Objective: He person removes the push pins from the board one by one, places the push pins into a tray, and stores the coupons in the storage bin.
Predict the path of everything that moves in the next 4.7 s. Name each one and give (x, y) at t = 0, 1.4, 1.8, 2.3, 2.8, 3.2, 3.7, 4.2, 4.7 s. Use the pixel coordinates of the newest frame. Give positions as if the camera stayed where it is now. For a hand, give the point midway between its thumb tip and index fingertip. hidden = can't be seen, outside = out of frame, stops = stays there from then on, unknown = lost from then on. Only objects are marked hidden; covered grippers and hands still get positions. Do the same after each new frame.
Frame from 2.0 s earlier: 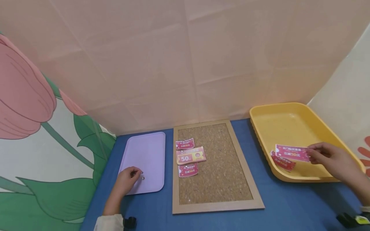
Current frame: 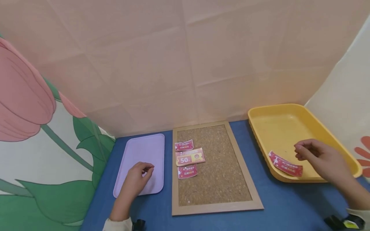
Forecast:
left hand: (160, 169) (192, 163) (192, 165) (191, 166) stops
right hand: (302, 149) (212, 165) (203, 164) (203, 167) (204, 169) stops

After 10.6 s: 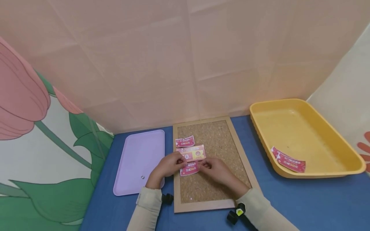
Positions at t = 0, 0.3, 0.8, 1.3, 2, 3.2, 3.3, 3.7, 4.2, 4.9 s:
small pink coupon: (190, 169) (189, 169) (188, 168) (188, 168) (189, 168) (213, 158) (218, 156) (232, 150) (260, 141) (291, 142)
small metal push pin: hidden hidden hidden hidden (186, 163) hidden hidden (157, 164) (145, 167) (141, 168)
left hand: (193, 165) (193, 165) (193, 164) (193, 164) (193, 164) (177, 165) (174, 165) (163, 165) (151, 168) (146, 169)
right hand: (205, 167) (206, 168) (204, 167) (205, 169) (206, 169) (231, 158) (236, 156) (251, 152) (280, 145) (313, 145)

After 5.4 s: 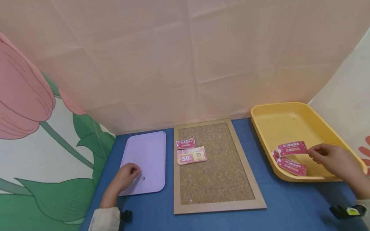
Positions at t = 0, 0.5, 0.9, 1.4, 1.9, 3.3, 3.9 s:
left hand: (146, 172) (147, 169) (148, 167) (163, 156) (181, 152) (190, 151) (190, 151)
right hand: (317, 152) (314, 148) (305, 145) (279, 148) (244, 152) (208, 144) (210, 143)

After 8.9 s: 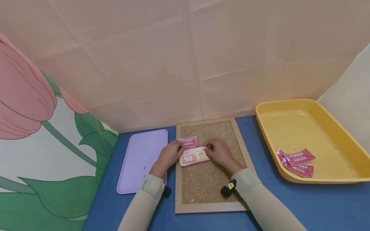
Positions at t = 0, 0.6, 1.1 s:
small metal push pin: (184, 148) (182, 144) (171, 146)
left hand: (190, 149) (189, 146) (178, 147)

